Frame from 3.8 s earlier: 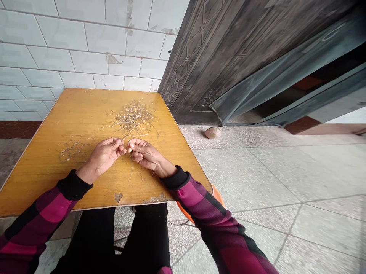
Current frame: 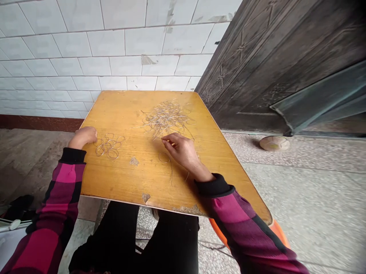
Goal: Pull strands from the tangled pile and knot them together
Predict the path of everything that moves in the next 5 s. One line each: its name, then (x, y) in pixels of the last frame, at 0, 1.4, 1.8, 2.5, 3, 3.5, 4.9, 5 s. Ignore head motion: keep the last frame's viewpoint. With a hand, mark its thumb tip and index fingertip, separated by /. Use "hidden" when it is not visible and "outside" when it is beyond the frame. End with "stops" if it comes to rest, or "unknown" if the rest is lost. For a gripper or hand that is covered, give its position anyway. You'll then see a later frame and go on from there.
thin pale strand: hidden (147, 138) (149, 139) (147, 148) (153, 148) (151, 152) (143, 152) (144, 152)
left hand: (94, 142)/(93, 142) (136, 137)/(132, 134) (138, 142)/(136, 131) (144, 149)/(143, 150) (148, 154)/(148, 153) (148, 155)/(147, 154) (145, 146)/(144, 151) (144, 144)/(144, 149)
right hand: (165, 141)/(161, 141) (155, 146)/(152, 147) (158, 143)/(156, 147) (155, 146)/(154, 152) (160, 140)/(157, 144) (157, 143)/(156, 148) (150, 152)/(148, 154) (149, 154)/(148, 154)

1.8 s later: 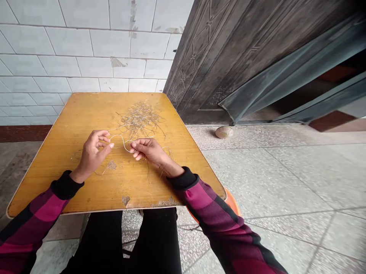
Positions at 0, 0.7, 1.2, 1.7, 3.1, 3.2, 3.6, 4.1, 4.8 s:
thin pale strand: (123, 142) (122, 151) (128, 150) (127, 154) (120, 155) (120, 154) (117, 149) stops
left hand: (113, 145)/(109, 134) (119, 152)/(120, 153) (124, 157)/(123, 155) (124, 158)/(123, 157) (120, 148)/(120, 154) (119, 147)/(119, 152) (111, 139)/(112, 144) (109, 136)/(110, 140) (110, 135)/(110, 139)
right hand: (131, 144)/(131, 148) (129, 148)/(129, 153) (133, 141)/(132, 145) (131, 144)/(132, 149) (126, 154)/(125, 155) (124, 156)/(124, 156) (119, 159)/(121, 165) (115, 160)/(118, 163) (114, 171)/(119, 165)

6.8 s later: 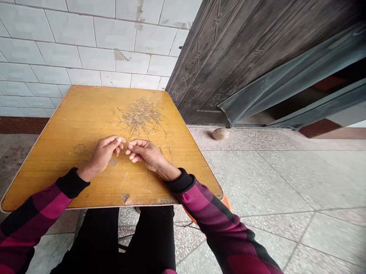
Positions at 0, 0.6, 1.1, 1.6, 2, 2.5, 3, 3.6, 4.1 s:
thin pale strand: (126, 146) (131, 158) (133, 158) (133, 159) (135, 157) (133, 157) (134, 155) (129, 148) (138, 155)
left hand: (121, 138)/(124, 143) (121, 140)/(119, 145) (122, 141)/(119, 147) (124, 145)/(123, 151) (123, 143)/(123, 154) (122, 144)/(123, 149) (122, 142)/(122, 147) (131, 163)/(131, 161) (135, 170)/(136, 171)
right hand: (128, 146)/(129, 148) (129, 144)/(131, 145) (128, 146)/(129, 145) (133, 151)/(132, 150) (130, 148)/(132, 147) (128, 148)/(129, 147) (130, 144)/(130, 142) (133, 140)/(132, 141) (135, 140)/(137, 143)

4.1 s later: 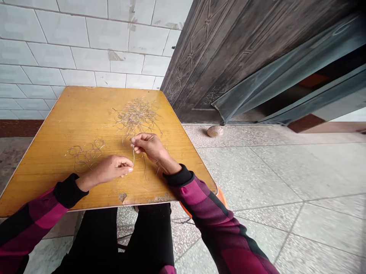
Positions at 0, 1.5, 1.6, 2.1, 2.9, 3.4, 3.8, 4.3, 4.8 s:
thin pale strand: (144, 165) hidden hidden hidden (135, 142) (141, 134) hidden hidden hidden
thin pale strand: (134, 155) (126, 157) (126, 157) (124, 147) (134, 142) (141, 134) hidden hidden hidden
thin pale strand: hidden hidden hidden hidden hidden hidden (94, 162) (109, 156) (122, 149)
knotted pale strand: hidden hidden hidden hidden (137, 143) (142, 134) hidden hidden hidden
knotted pale strand: hidden hidden hidden hidden (135, 143) (141, 134) hidden hidden hidden
left hand: (131, 170)/(132, 171) (112, 147)/(113, 149) (110, 145)/(111, 148) (105, 143)/(107, 146) (89, 133)/(91, 136) (90, 140)/(92, 141) (98, 150)/(98, 152) (101, 146)/(102, 148) (117, 155)/(118, 153)
right hand: (131, 140)/(133, 143) (135, 166)/(148, 147) (128, 167)/(136, 148) (135, 147)/(132, 148) (142, 147)/(142, 146) (142, 124)/(143, 125) (98, 171)/(100, 172) (115, 157)/(115, 158) (130, 144)/(127, 145)

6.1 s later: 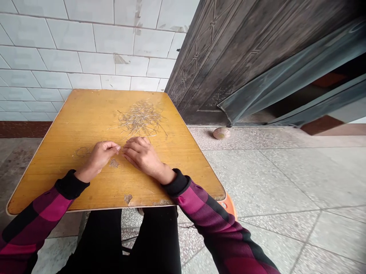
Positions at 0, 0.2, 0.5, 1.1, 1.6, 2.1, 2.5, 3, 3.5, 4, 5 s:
thin pale strand: (121, 149) (122, 148) (122, 149) (118, 150) (118, 146) (117, 145) (115, 141) (119, 146) (119, 149) (123, 146) (123, 149)
left hand: (121, 148)/(118, 153) (121, 146)/(119, 152) (120, 144)/(119, 150) (115, 138)/(113, 143) (113, 136)/(112, 142) (111, 134)/(110, 141) (104, 129)/(103, 135) (113, 134)/(111, 141) (116, 138)/(114, 142) (120, 143)/(120, 143) (123, 146)/(122, 150)
right hand: (125, 153)/(122, 152) (125, 151)/(125, 151) (124, 149)/(126, 152) (120, 155)/(121, 159) (117, 157)/(120, 154) (118, 161)/(120, 150) (123, 161)/(120, 153) (124, 155)/(124, 157) (122, 151)/(124, 155) (125, 145)/(126, 153) (125, 151)/(125, 151)

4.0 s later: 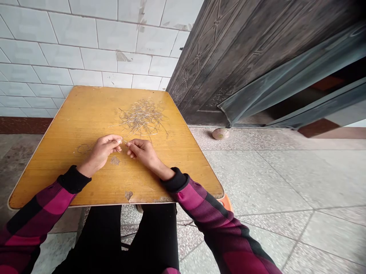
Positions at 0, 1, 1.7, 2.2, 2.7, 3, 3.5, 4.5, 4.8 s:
thin pale strand: (125, 143) (125, 147) (125, 148) (135, 154) (130, 150) (132, 156) (131, 152) (156, 153) (155, 152)
left hand: (122, 141)/(122, 141) (125, 143)/(124, 147) (125, 146)/(124, 149) (125, 142)/(124, 146) (124, 140)/(122, 144) (124, 140)/(122, 144) (127, 144)/(128, 144) (137, 172)/(135, 175) (123, 148)/(123, 152)
right hand: (126, 143)/(127, 151) (126, 149)/(126, 148) (127, 148)/(128, 153) (132, 144)/(133, 149) (130, 144)/(132, 148) (129, 144)/(132, 148) (130, 141)/(133, 144) (155, 148)/(160, 151) (166, 147)/(164, 149)

